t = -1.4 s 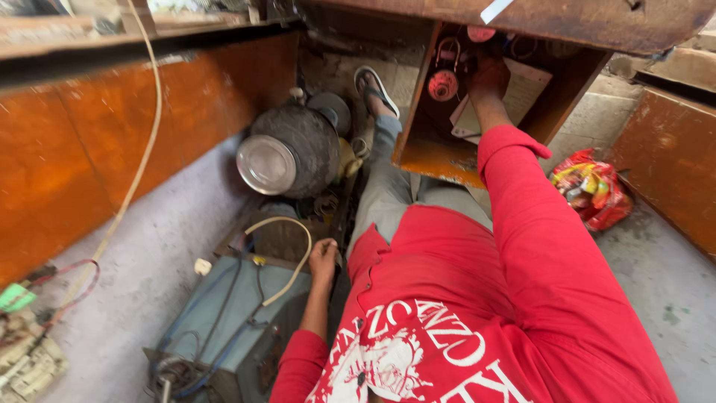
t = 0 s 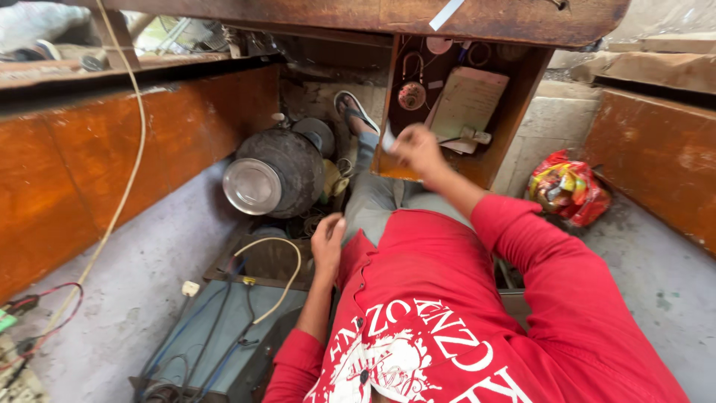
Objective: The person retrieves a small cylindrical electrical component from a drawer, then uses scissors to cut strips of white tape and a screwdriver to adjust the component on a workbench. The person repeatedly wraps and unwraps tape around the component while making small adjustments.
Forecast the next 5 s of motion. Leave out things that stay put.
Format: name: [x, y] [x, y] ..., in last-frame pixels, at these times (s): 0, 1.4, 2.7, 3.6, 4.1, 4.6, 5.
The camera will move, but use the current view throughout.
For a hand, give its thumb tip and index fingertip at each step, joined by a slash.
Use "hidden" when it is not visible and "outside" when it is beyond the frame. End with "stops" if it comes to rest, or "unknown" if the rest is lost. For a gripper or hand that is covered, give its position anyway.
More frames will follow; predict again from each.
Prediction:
wooden drawer: [459, 110] [459, 110] [459, 110] [485, 84] [471, 71] stops
short white insulation strip: [388, 138] [335, 241] [359, 240] [357, 247] [365, 250] [378, 260] [384, 253]
large pink thread spool: hidden hidden hidden hidden hidden [458, 23] [468, 49]
left hand: [341, 224]/[340, 217] [332, 247]/[336, 255] [360, 248]/[361, 249] [360, 256]/[360, 256] [367, 260]/[368, 260] [380, 266]/[381, 267] [387, 262]/[388, 264]
right hand: [393, 146]/[400, 141] [464, 62]/[483, 34] [461, 132]/[469, 114] [471, 138]/[460, 131] [471, 58]/[488, 39] unknown

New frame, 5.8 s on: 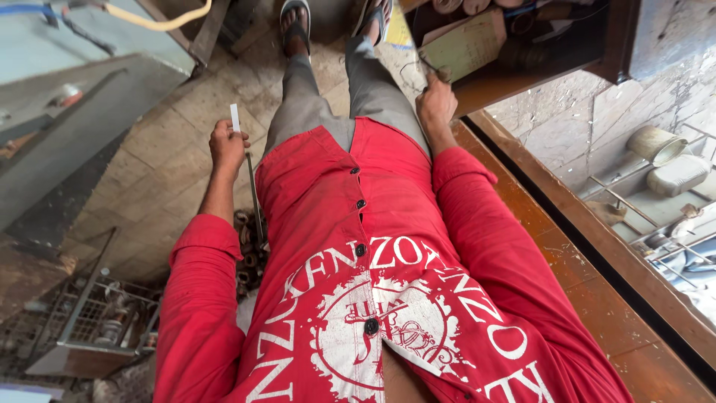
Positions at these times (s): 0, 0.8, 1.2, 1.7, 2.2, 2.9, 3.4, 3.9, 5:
wooden drawer: [503, 45] [479, 17] outside outside [500, 21] [447, 51] stops
short white insulation strip: [235, 118] [234, 114] [231, 118] [221, 132] [203, 120] [225, 146] [244, 139] [238, 135] [253, 124]
left hand: [236, 133]/[236, 124] [236, 125]/[238, 120] [235, 133]/[236, 126] [223, 143]/[223, 136] [204, 133]/[206, 126] [230, 153]/[231, 148] [247, 149]/[247, 143] [241, 147]/[242, 141] [270, 85]/[271, 79]
right hand: [426, 94]/[426, 76] [485, 65]/[555, 30] [488, 27]/outside [485, 8]/[502, 6] [448, 71]/[450, 67] [465, 39]/[471, 36] [464, 31]/[472, 20] [479, 28]/[492, 17] [460, 16]/[469, 18]

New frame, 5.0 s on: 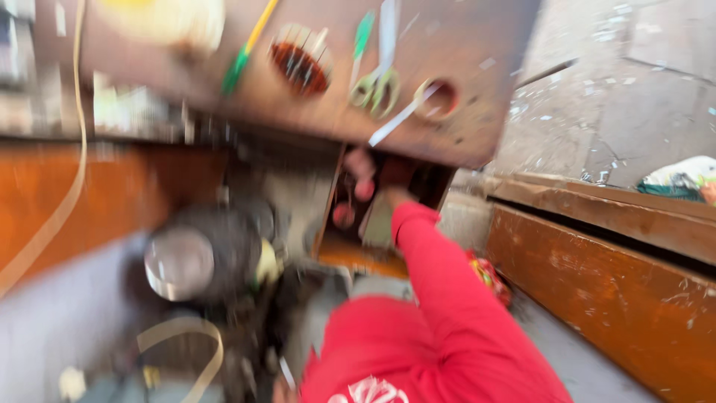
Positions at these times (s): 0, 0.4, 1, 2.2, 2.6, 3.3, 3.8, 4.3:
wooden drawer: [378, 210] [378, 210] [378, 210] [363, 223] [373, 199] [391, 160] hidden hidden
short white insulation strip: [286, 372] [279, 350] [269, 316] hidden [255, 300] [320, 181] [332, 157] [335, 150]
left hand: [283, 333]/[283, 326] [283, 302]/[284, 296] [280, 303]/[283, 295] [235, 316]/[241, 315] [252, 294]/[258, 295] [317, 191]/[319, 180] [332, 154]/[336, 152] [332, 148]/[336, 147]
right hand: [380, 172]/[389, 164] [387, 173]/[392, 170] [349, 244]/[343, 237] [340, 288]/[339, 273] [378, 263]/[375, 255] [388, 161]/[388, 160] [454, 125]/[449, 130] [460, 130]/[460, 133]

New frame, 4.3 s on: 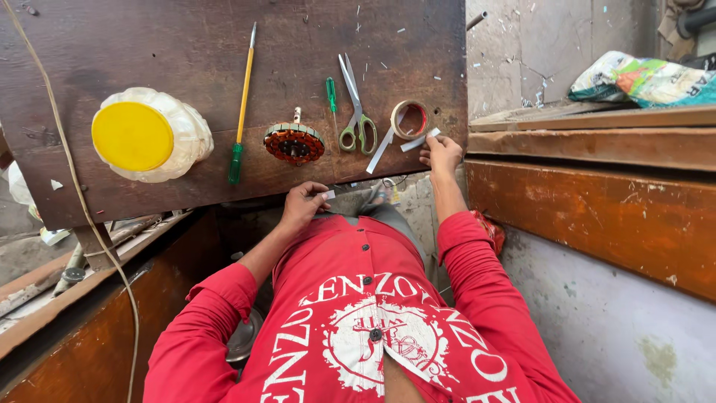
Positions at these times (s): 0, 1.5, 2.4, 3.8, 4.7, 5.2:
short white insulation strip: [327, 195] [355, 140] [382, 122] [358, 145] [352, 165] [358, 161]
long white insulation strip: [420, 140] [405, 139] stops
green-handled scissors: [358, 113] [378, 178] [383, 161] [366, 165] [372, 135] [372, 135]
left hand: [324, 195]/[326, 191] [346, 141]/[348, 132] [378, 120]/[378, 114] [351, 144]/[353, 137] [348, 165]/[349, 156] [354, 168]/[354, 153]
right hand: [430, 136]/[430, 137] [375, 200]/[379, 167] [376, 178]/[382, 148] [356, 203]/[369, 155] [362, 161]/[355, 159] [363, 160]/[357, 160]

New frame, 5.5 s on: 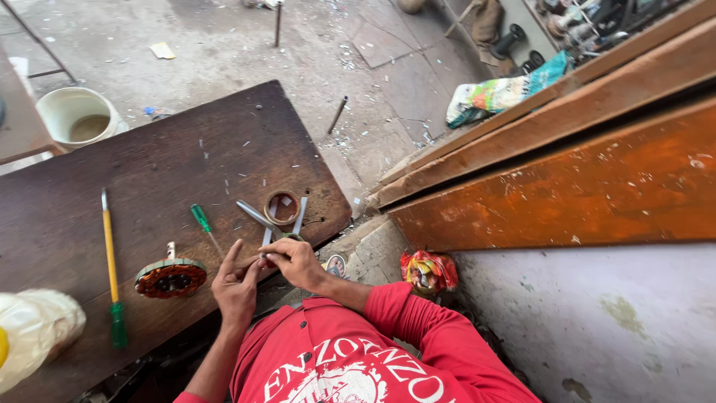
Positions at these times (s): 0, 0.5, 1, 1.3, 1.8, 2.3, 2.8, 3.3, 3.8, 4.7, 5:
short white insulation strip: [264, 255] [273, 247] [281, 240] [248, 251] [222, 264] [226, 259] [226, 261] hidden hidden hidden hidden
round copper-wound motor stator: [171, 278] [171, 278] [209, 253] [232, 259] [233, 266] [235, 264] [236, 263] [238, 262] [233, 267] [219, 280] [206, 290]
left hand: [259, 262]/[242, 241] [195, 277]/[149, 263] [211, 252]/[202, 240] [231, 260]/[221, 248] [234, 268]/[224, 252] [235, 266]/[225, 252] [234, 261]/[229, 255] [236, 260]/[229, 254] [237, 261]/[230, 253] [216, 273]/[211, 257] [212, 287]/[202, 270]
right hand: [269, 256]/[261, 250] [273, 263]/[276, 254] [286, 242]/[284, 237] [254, 250]/[251, 245] [232, 266]/[224, 263] [238, 259]/[229, 257] [238, 262]/[228, 259] [235, 264]/[227, 261] [235, 260]/[228, 252] [224, 270]/[214, 264] [220, 286]/[209, 283]

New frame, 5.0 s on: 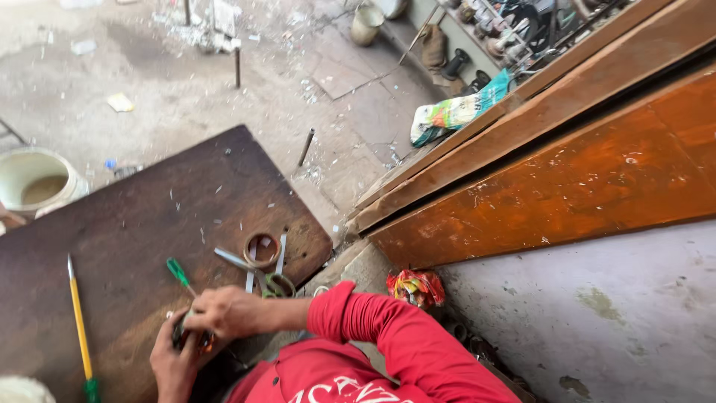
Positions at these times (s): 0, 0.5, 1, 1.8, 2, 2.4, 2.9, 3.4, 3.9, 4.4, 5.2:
round copper-wound motor stator: [191, 332] [194, 336] [211, 326] [224, 324] [228, 322] [220, 320] [209, 298] [206, 303] [228, 304] [210, 311] [198, 318]
small green screwdriver: [185, 281] [185, 281] [185, 281] [185, 281] [185, 281] [185, 281] [185, 281] [185, 281] [185, 281] [185, 281] [216, 276]
left hand: [197, 328]/[186, 312] [199, 328]/[188, 314] [212, 343]/[204, 326] [238, 334]/[219, 325] [236, 332]/[220, 321] [226, 327]/[214, 316] [217, 302]/[209, 282] [222, 306]/[194, 278] [244, 305]/[211, 287] [210, 321]/[196, 309] [204, 321]/[193, 307]
right hand: [205, 327]/[193, 325] [205, 322]/[192, 324] [221, 337]/[207, 314] [245, 324]/[228, 311] [243, 321]/[226, 306] [233, 318]/[220, 302] [222, 293]/[224, 289] [232, 262]/[242, 256] [255, 237]/[256, 228] [201, 273]/[218, 256] [206, 302]/[211, 286]

